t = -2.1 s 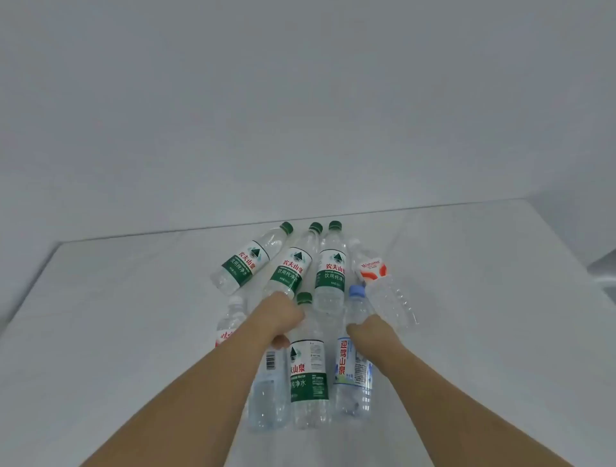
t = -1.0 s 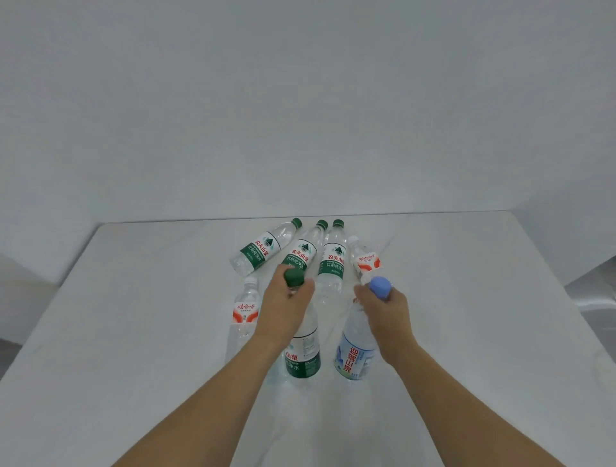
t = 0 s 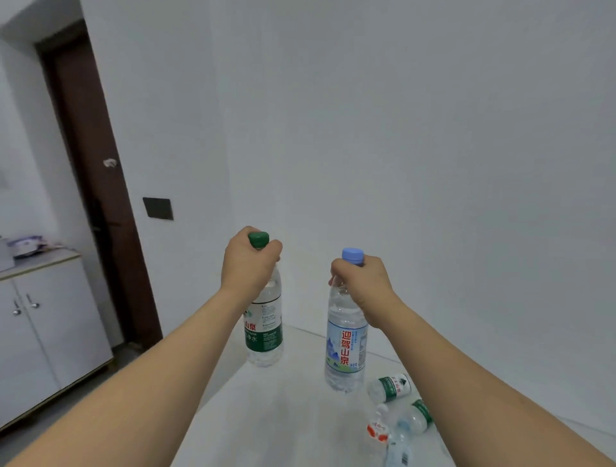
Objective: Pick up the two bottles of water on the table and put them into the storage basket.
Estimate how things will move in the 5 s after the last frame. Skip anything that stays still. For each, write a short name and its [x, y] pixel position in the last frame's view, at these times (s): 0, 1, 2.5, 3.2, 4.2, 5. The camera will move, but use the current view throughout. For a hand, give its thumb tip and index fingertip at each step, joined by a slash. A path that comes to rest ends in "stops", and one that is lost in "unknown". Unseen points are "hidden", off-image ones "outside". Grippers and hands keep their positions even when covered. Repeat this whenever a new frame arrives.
green-capped water bottle: [263, 303] outside outside outside outside outside
blue-capped water bottle with colorful label: [347, 323] [66, 302] outside outside outside outside
left hand: [274, 245]/[268, 247] [13, 250]/[15, 249] outside outside outside outside
right hand: [334, 270]/[335, 276] [105, 256]/[111, 262] outside outside outside outside

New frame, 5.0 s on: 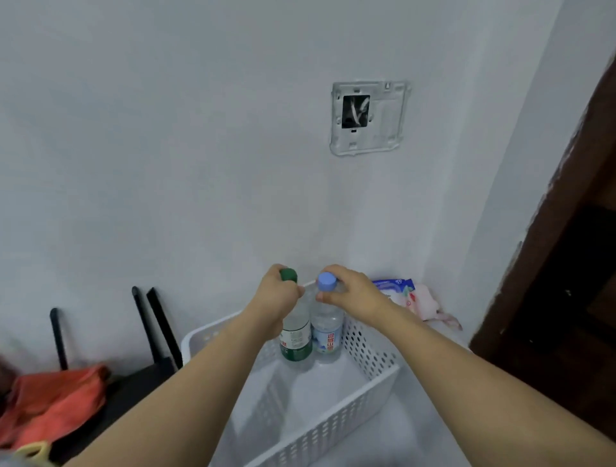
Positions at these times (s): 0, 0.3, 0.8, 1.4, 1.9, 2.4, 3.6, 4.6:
green-capped water bottle: [295, 323] [298, 324] [306, 340] [306, 340] hidden hidden hidden hidden
left hand: [302, 290]/[298, 277] [305, 300]/[305, 289] [312, 271]/[306, 252] outside/[609, 302] unknown
right hand: [316, 296]/[319, 282] [317, 289]/[321, 274] [348, 295]/[359, 263] outside unknown

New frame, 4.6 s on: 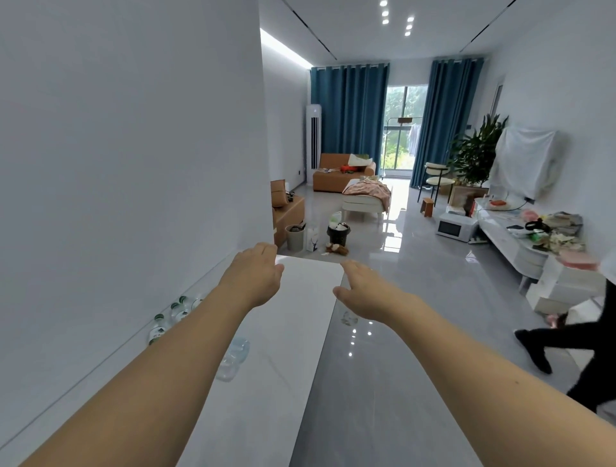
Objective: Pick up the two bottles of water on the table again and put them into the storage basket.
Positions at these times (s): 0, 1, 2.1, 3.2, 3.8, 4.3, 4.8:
white-capped water bottle with red label: [225, 371] [225, 371] [213, 374] [167, 289] [151, 316] [155, 290] [152, 284]
pale blue water bottle: [237, 350] [237, 350] [227, 350] [181, 274] [174, 286] [181, 274] [178, 273]
left hand: [281, 262]/[274, 248] [217, 243]/[206, 241] [184, 348]/[184, 354] [106, 279]/[104, 280] [73, 305]/[65, 309] [94, 278]/[89, 280] [94, 272]/[90, 272]
right hand: [337, 284]/[342, 261] [260, 240]/[259, 229] [202, 342]/[203, 341] [142, 264]/[148, 271] [125, 283]/[131, 285] [142, 267]/[149, 267] [142, 265]/[149, 265]

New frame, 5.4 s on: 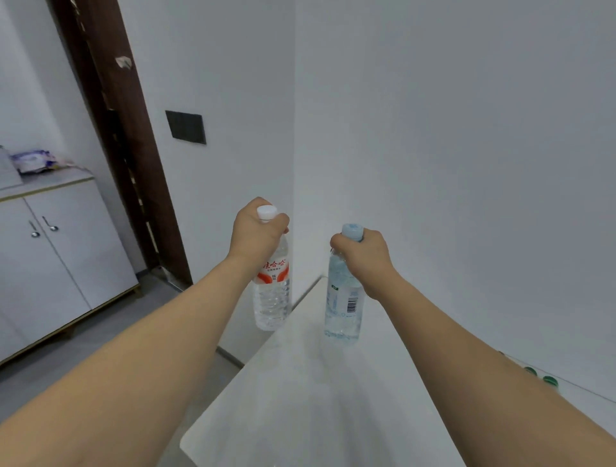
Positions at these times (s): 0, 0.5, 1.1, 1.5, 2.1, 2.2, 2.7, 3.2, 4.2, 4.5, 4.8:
white-capped water bottle with red label: [270, 270] [193, 268] outside outside outside outside outside outside outside outside outside
pale blue water bottle: [346, 285] [265, 273] outside outside outside outside outside outside outside outside outside
left hand: [282, 218]/[277, 216] [184, 212]/[177, 209] outside outside outside outside outside outside outside outside outside
right hand: [336, 244]/[342, 248] [253, 231]/[256, 236] outside outside outside outside outside outside outside outside outside

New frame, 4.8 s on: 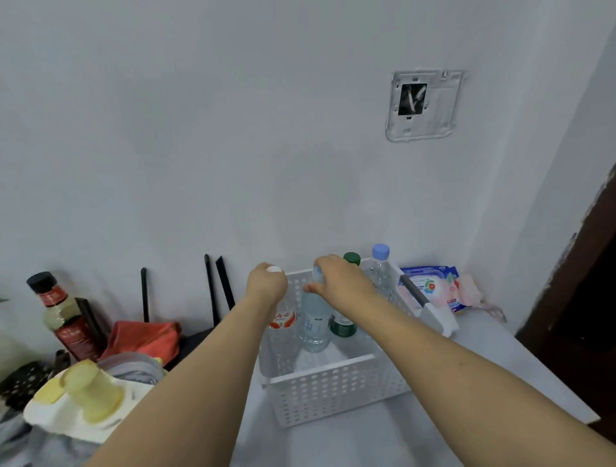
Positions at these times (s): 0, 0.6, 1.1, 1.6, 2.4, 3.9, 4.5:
white-capped water bottle with red label: [279, 320] [269, 297] stops
pale blue water bottle: [315, 312] [321, 326] stops
left hand: [274, 283]/[282, 272] [351, 247]/[344, 235] outside unknown
right hand: [302, 284]/[318, 271] [421, 263]/[429, 229] outside unknown

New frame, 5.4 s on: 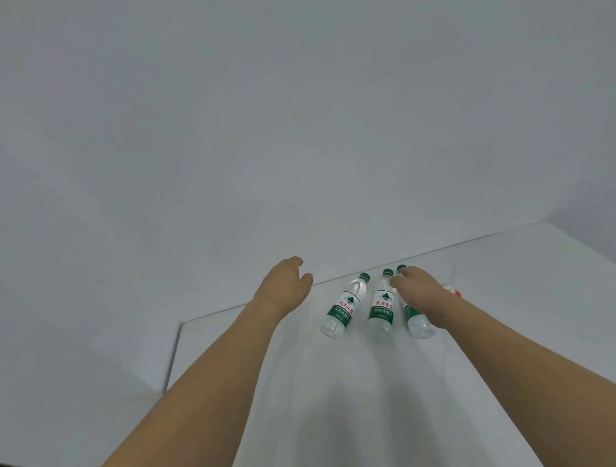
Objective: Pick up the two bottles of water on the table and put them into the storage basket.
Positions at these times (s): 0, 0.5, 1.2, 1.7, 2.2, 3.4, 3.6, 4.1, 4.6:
green-capped water bottle: [346, 305] [352, 300] [315, 296] [224, 267] hidden hidden hidden hidden hidden
green-capped water bottle: [382, 305] [381, 304] [367, 297] [299, 270] outside hidden hidden hidden hidden
left hand: [308, 273]/[298, 258] [358, 309]/[342, 299] [333, 293]/[313, 287] [244, 236]/[202, 236] unknown
right hand: [398, 287]/[399, 289] [373, 290]/[377, 292] [353, 272]/[360, 268] [264, 226]/[268, 231] outside unknown

